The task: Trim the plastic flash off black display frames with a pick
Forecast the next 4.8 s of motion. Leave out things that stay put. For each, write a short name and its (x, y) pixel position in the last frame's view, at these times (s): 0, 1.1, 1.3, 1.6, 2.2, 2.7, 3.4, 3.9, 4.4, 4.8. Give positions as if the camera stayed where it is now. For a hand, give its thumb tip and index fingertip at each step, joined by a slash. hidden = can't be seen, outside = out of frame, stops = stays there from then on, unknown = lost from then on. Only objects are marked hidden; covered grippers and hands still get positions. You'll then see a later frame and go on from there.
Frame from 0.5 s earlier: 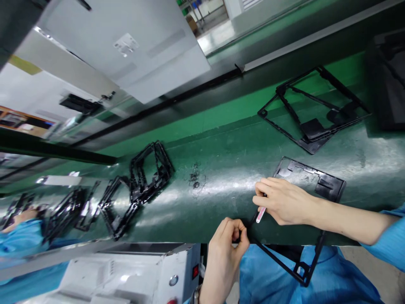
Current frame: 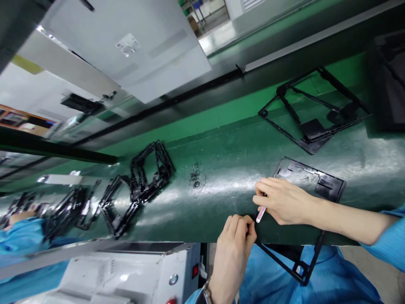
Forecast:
left hand: (247, 224)/(252, 230) (242, 227)/(247, 234) (231, 230)/(237, 238) (231, 226)/(234, 236) (240, 235)/(244, 239) (243, 238)/(248, 235) (245, 235)/(249, 234) (244, 236)/(248, 235) stops

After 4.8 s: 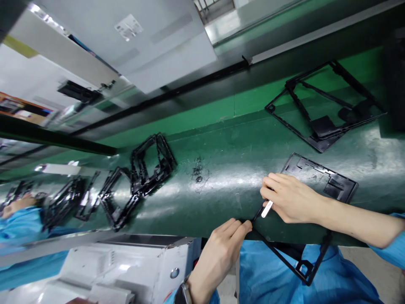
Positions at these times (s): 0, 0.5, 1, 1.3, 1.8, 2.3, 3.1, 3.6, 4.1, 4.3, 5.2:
black plastic display frame: (304, 215) (303, 215) (304, 215) (303, 214) (304, 215) (304, 214) (305, 215) (305, 220) (298, 224) (288, 240) (286, 238)
pink-handled pick: (267, 209) (268, 209) (267, 209) (267, 209) (267, 209) (267, 209) (269, 210) (269, 208) (265, 203) (265, 203) (249, 209)
left hand: (246, 230)/(252, 231) (248, 232)/(252, 231) (245, 228)/(245, 233) (247, 227)/(249, 230) (247, 225)/(249, 234) (240, 229)/(247, 237) (247, 244)/(248, 252) (190, 180)/(196, 179) (215, 199)/(219, 193) (241, 216)/(241, 214) (238, 207)/(243, 209)
right hand: (266, 200)/(268, 200) (266, 200)/(268, 200) (267, 200)/(268, 200) (267, 200)/(268, 199) (266, 200)/(267, 199) (266, 200)/(268, 200) (266, 200)/(268, 200) (267, 199)/(269, 200) (273, 191)/(270, 197) (274, 193)/(269, 197) (267, 202)/(257, 206)

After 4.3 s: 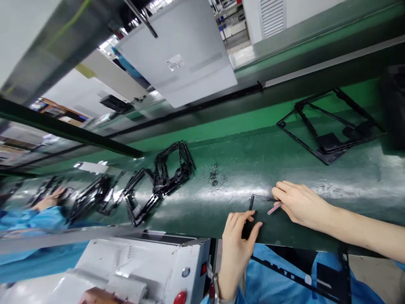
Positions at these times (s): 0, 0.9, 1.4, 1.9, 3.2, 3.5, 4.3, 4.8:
pink-handled pick: (275, 209) (260, 213) (260, 213) (260, 214) (259, 215) stops
left hand: (253, 219)/(253, 217) (250, 210)/(254, 213) (250, 209)/(254, 210) (250, 210)/(250, 214) (249, 212)/(252, 216) stops
right hand: (284, 199)/(279, 203) (277, 207)/(268, 211) (275, 208)/(268, 212) (275, 209)/(268, 212) (272, 208)/(266, 212) stops

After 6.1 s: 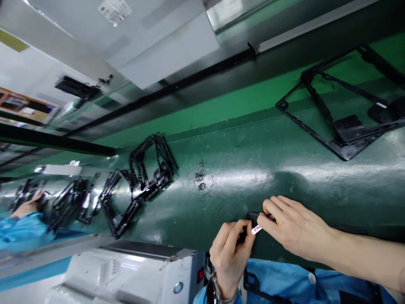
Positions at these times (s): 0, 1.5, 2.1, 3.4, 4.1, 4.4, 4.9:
left hand: (245, 223)/(250, 225) (242, 223)/(245, 231) (224, 218)/(225, 222) (245, 229)/(250, 231) (246, 229)/(247, 233) (246, 225)/(248, 235) (235, 242)/(240, 248)

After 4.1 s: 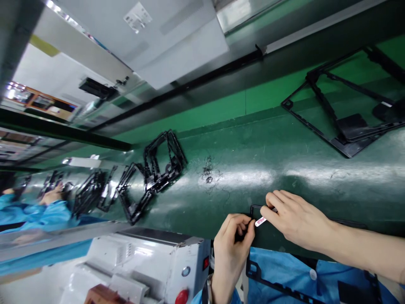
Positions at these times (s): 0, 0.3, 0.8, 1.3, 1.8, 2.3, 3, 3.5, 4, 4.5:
black plastic display frame: (310, 258) (311, 257) (310, 261) (310, 258) (314, 237) (318, 218) stops
pink-handled pick: (261, 221) (261, 221) (262, 220) (262, 217) (267, 196) (271, 184) stops
left hand: (249, 220)/(250, 224) (250, 216)/(252, 226) (239, 231)/(244, 237) (240, 252)/(243, 248) (243, 243)/(253, 247) (248, 216)/(253, 217) (255, 220)/(259, 220) (255, 216)/(261, 218) stops
right hand: (280, 211)/(270, 216) (280, 212)/(269, 216) (282, 211)/(270, 216) (284, 209)/(272, 215) (283, 183)/(275, 192) (289, 173)/(280, 182) stops

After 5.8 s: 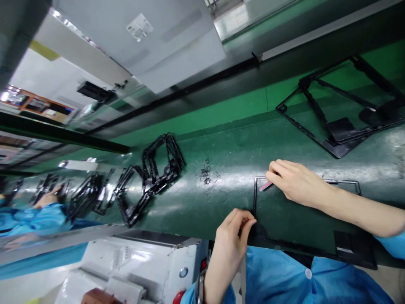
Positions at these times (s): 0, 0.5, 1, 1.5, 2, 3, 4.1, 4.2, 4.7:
black plastic display frame: (310, 215) (310, 215) (310, 216) (310, 215) (310, 216) (311, 217) (319, 225) (319, 226) (326, 233)
pink-handled pick: (266, 186) (265, 186) (266, 185) (266, 185) (265, 185) (267, 185) (264, 194) (266, 208) (265, 195)
left hand: (249, 218)/(252, 225) (250, 216)/(256, 224) (250, 225)/(253, 230) (252, 222)/(257, 225) (251, 226)/(251, 229) (248, 225)/(254, 233) (250, 200)/(256, 205) (250, 199)/(256, 204) (249, 204)/(252, 202)
right hand: (282, 175)/(273, 183) (283, 175)/(273, 183) (284, 175)/(273, 182) (284, 175)/(273, 182) (284, 176)/(273, 183) (284, 176)/(273, 182) (272, 187)/(266, 187) (268, 194)/(266, 196) (272, 185)/(273, 192)

